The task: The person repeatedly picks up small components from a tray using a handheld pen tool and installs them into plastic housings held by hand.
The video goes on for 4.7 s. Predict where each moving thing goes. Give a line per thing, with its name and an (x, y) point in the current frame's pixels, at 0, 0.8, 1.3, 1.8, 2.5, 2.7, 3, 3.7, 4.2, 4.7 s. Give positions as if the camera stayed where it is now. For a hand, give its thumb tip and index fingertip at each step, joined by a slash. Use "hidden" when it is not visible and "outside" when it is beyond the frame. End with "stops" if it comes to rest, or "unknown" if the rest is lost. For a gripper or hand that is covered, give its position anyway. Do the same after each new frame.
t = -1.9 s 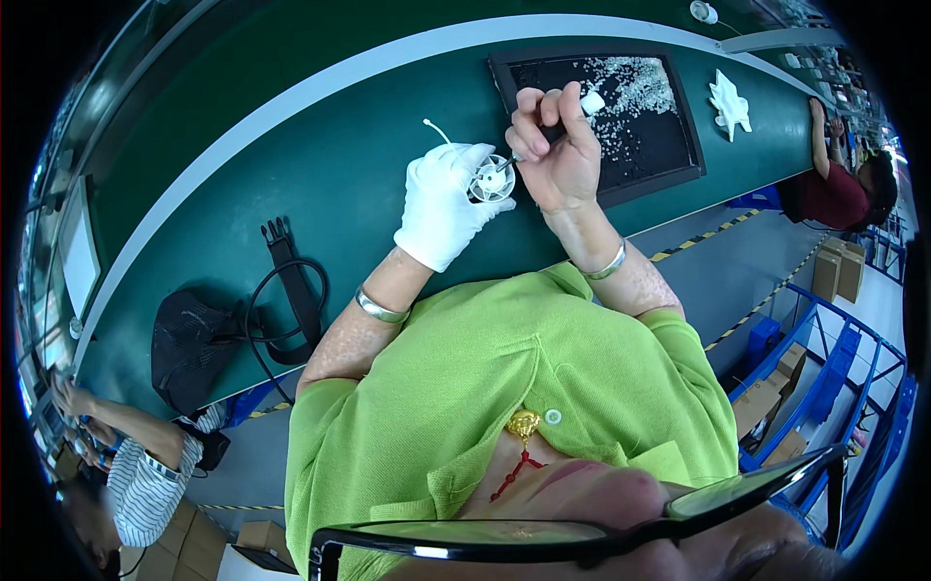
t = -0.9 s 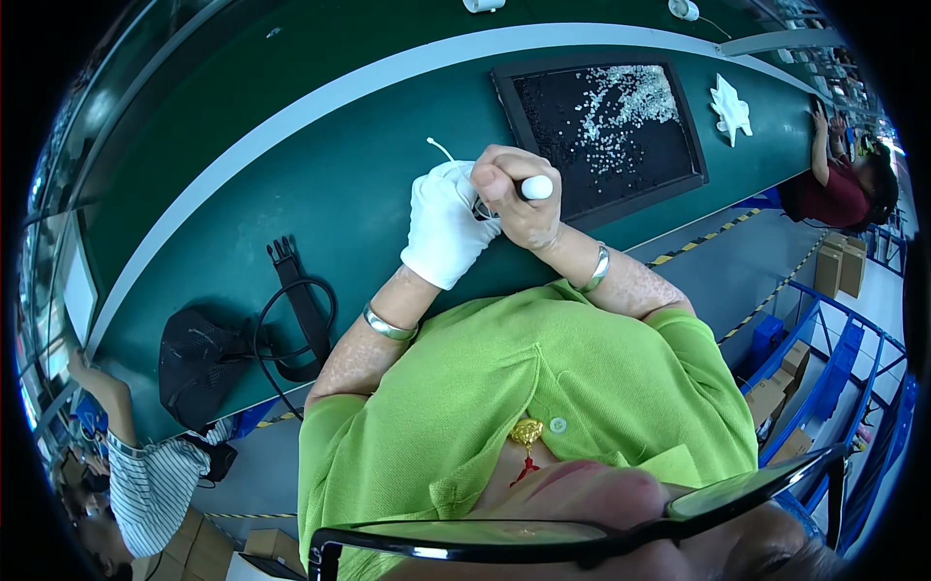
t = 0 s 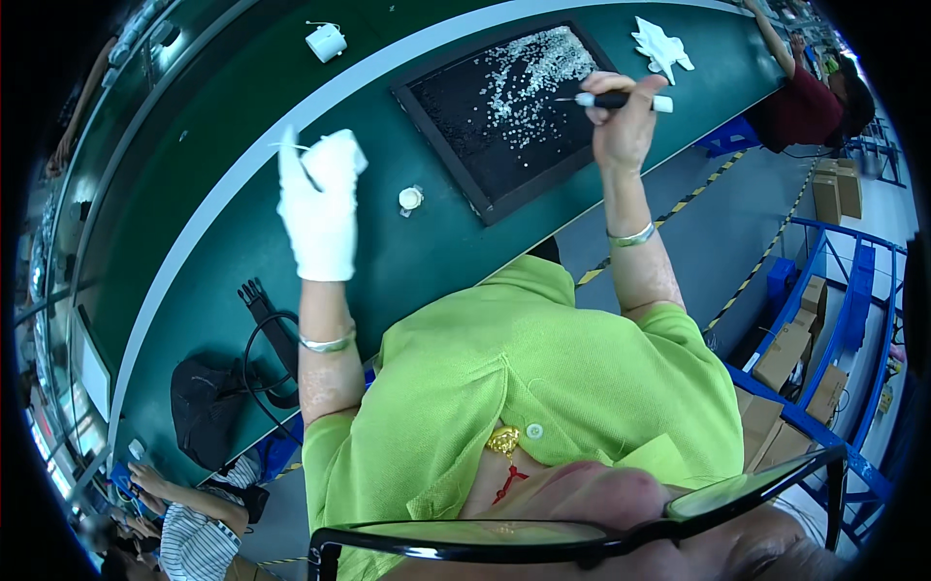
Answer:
black and white pen tool: (617, 100) (610, 88) (606, 92) (625, 104) (616, 97) (620, 98) (591, 91) (447, 151) (439, 183) (424, 185)
white round plastic housing with wire: (336, 155) (217, 107) stops
white round plastic housing with wire: hidden outside outside (381, 42) (406, 197) (410, 196) (418, 192) (408, 198) (400, 208) (399, 210)
left hand: (356, 143)/(294, 127) outside outside (416, 56)/(374, 29) (427, 214)/(395, 175) (432, 216)/(404, 174) (437, 211)/(413, 168) (436, 203)/(416, 168) (433, 209)/(419, 183) (429, 205)/(414, 193)
right hand: (659, 83)/(598, 92) (602, 69)/(588, 81) (590, 75)/(583, 85) (620, 76)/(606, 97) (600, 71)/(596, 96) (612, 70)/(602, 89) (646, 62)/(580, 87) (454, 120)/(436, 160) (387, 182)/(415, 194) (375, 176)/(402, 189)

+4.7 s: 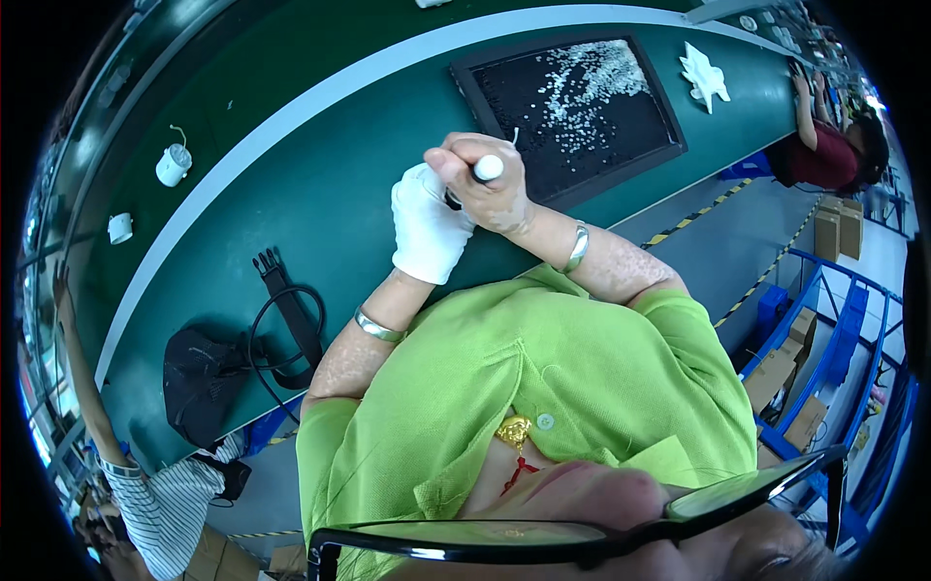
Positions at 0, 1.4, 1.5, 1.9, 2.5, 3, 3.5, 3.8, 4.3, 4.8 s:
black and white pen tool: (480, 173) (651, 106) (650, 106) (645, 108) (663, 117) (665, 117) (677, 123) (675, 124) (668, 118) (666, 109)
white round plastic housing with wire: (454, 195) (171, 145) stops
left hand: (471, 193)/(459, 179) (411, 58)/(358, 45) (412, 59)/(359, 46) (412, 63)/(368, 48) (414, 61)/(369, 44) (415, 62)/(370, 45) (416, 65)/(377, 47) (414, 68)/(380, 50) (414, 73)/(388, 53) (435, 69)/(417, 49)
right hand: (432, 156)/(455, 174) (636, 85)/(629, 90) (635, 86)/(628, 90) (624, 87)/(623, 94) (656, 87)/(642, 113) (663, 91)/(648, 108) (696, 106)/(667, 113) (693, 107)/(663, 113) (672, 97)/(651, 108) (669, 87)/(651, 101)

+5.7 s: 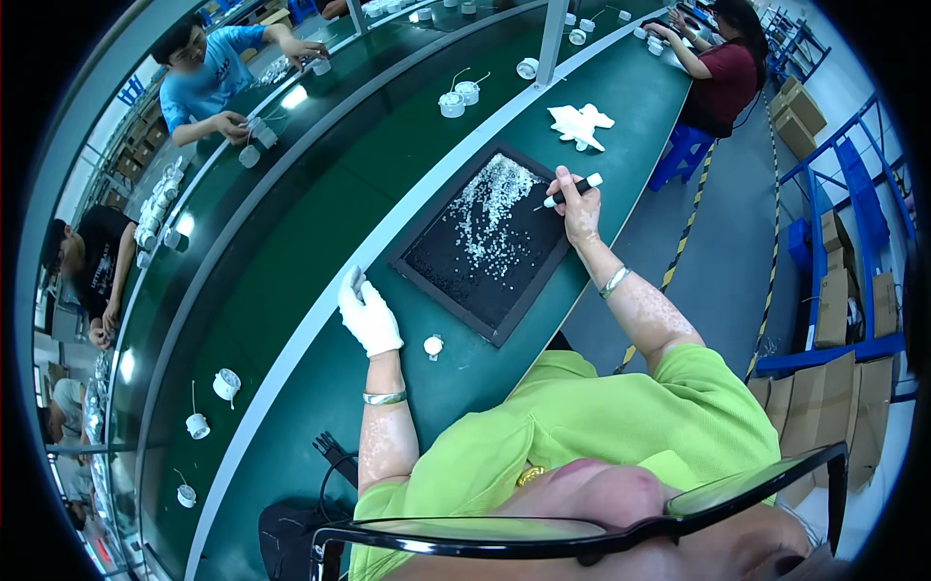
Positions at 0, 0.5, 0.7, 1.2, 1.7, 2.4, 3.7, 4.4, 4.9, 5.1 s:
black and white pen tool: (572, 190) (576, 193) (574, 189) (576, 190) (574, 188) (582, 195) (503, 273) (453, 276) (439, 290) (435, 292)
white round plastic housing with wire: (451, 105) (451, 105) (451, 105) (451, 105) (451, 105) (451, 105) (422, 343) stops
left hand: (366, 285)/(356, 269) (370, 281)/(357, 267) (370, 279)/(356, 265) (372, 277)/(358, 264) (369, 268)/(355, 255) (400, 214)/(342, 201) (455, 355)/(421, 325) (459, 349)/(423, 322) stops
right hand: (561, 170)/(555, 194) (567, 170)/(559, 191) (564, 168)/(558, 187) (566, 167)/(558, 187) (564, 167)/(556, 188) (573, 175)/(564, 189) (529, 212)/(490, 273) (465, 223)/(449, 272) (434, 259)/(437, 294) (430, 265)/(435, 298)

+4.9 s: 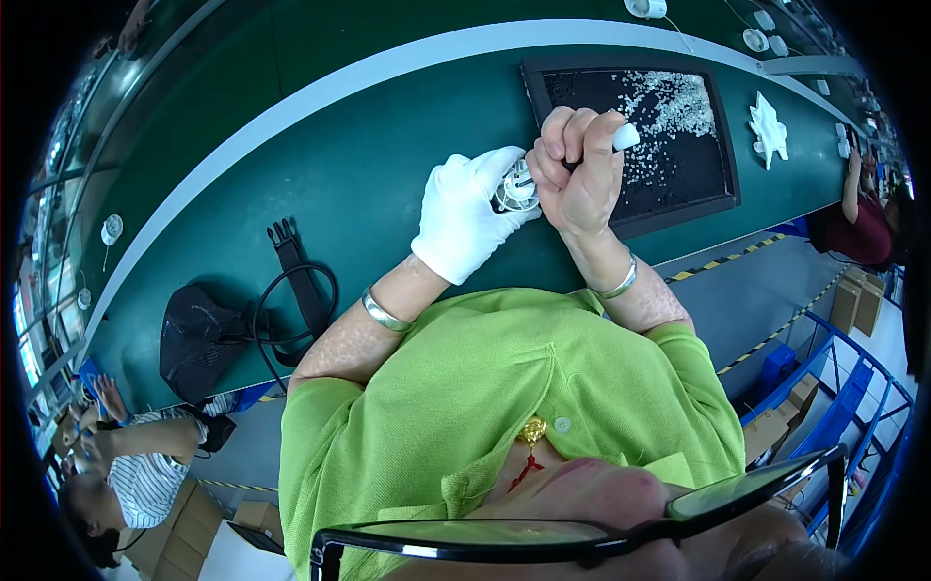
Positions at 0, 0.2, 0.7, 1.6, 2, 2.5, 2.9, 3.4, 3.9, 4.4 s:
black and white pen tool: (588, 153) (581, 151) (548, 181) (740, 167) (715, 155) (711, 151) (715, 164) (694, 201) (727, 169) (718, 173)
white round plastic housing with wire: (516, 187) (514, 186) (501, 191) (302, 19) outside stops
white round plastic housing with wire: (725, 10) (725, 10) (725, 10) (725, 10) (725, 10) outside outside (581, 28) stops
left hand: (530, 211)/(521, 159) (529, 209)/(522, 159) (516, 209)/(517, 172) (306, 13)/(253, 20) (430, 4)/outside outside (405, 6)/outside (460, 53)/(405, 30) (465, 60)/(413, 30) (467, 60)/(431, 26)
right hand: (619, 119)/(575, 151) (609, 120)/(568, 154) (491, 159)/(516, 182) (761, 156)/(731, 151) (705, 129)/(694, 136) (698, 126)/(688, 135) (702, 137)/(697, 140) (684, 193)/(685, 182) (723, 148)/(708, 156) (704, 148)/(699, 155)

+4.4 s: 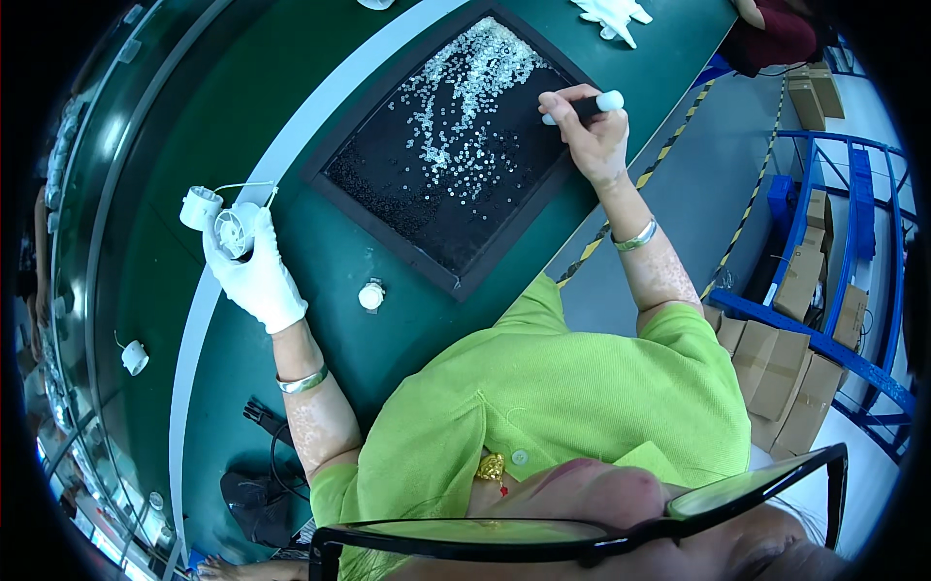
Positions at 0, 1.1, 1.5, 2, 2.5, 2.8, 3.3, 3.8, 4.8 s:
black and white pen tool: (582, 109) (564, 89) (381, 223) (374, 239) (377, 314) (368, 275) (583, 88) (575, 99) (548, 81)
white round plastic housing with wire: (236, 229) (336, 304) (362, 298) (359, 299) (361, 299) (362, 299) (160, 245) (156, 259) (156, 259)
white round plastic housing with wire: hidden hidden hidden hidden hidden (301, 36) (301, 36) (301, 36) (272, 67)
left hand: (264, 213)/(219, 209) (382, 289)/(336, 252) (401, 287)/(360, 255) (400, 286)/(358, 258) (388, 292)/(368, 272) (398, 291)/(363, 266) (177, 207)/(147, 222) (261, 39)/(219, 18) (261, 43)/(247, 37)
right hand: (547, 95)/(550, 102) (595, 58)/(546, 79) (405, 139)/(369, 212) (357, 202)/(369, 242) (328, 326)/(362, 314) (331, 288)/(364, 288) (607, 57)/(565, 78) (564, 75)/(556, 83) (516, 71)/(517, 76)

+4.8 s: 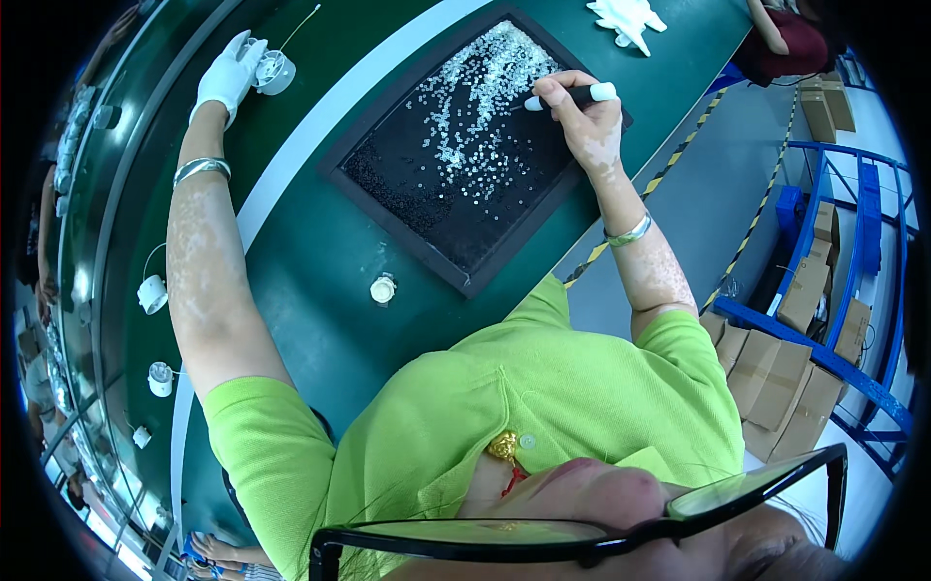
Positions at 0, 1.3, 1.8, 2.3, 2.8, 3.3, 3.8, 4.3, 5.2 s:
black and white pen tool: (572, 97) (582, 77) (403, 168) (405, 178) (398, 231) (441, 148) (623, 76) (565, 63) (562, 58)
white round plastic housing with wire: (272, 71) (361, 278) (379, 246) (375, 247) (369, 254) (332, 244) (272, 165) (227, 97) (227, 97)
white round plastic housing with wire: hidden (178, 210) (178, 210) (178, 210) (178, 210) (178, 210) (178, 210) (178, 210) (173, 228)
left hand: (262, 44)/(248, 36) (390, 273)/(348, 243) (416, 245)/(377, 210) (412, 239)/(380, 208) (410, 247)/(386, 219) (393, 223)/(346, 203) (249, 70)/(216, 87) (192, 182)/(159, 208) (164, 224)/(156, 237)
right hand: (538, 85)/(538, 90) (604, 45)/(566, 69) (440, 93)/(399, 160) (407, 128)/(395, 181) (346, 255)/(375, 248) (448, 100)/(435, 163) (655, 60)/(611, 65) (540, 45)/(539, 57) (538, 45)/(537, 51)

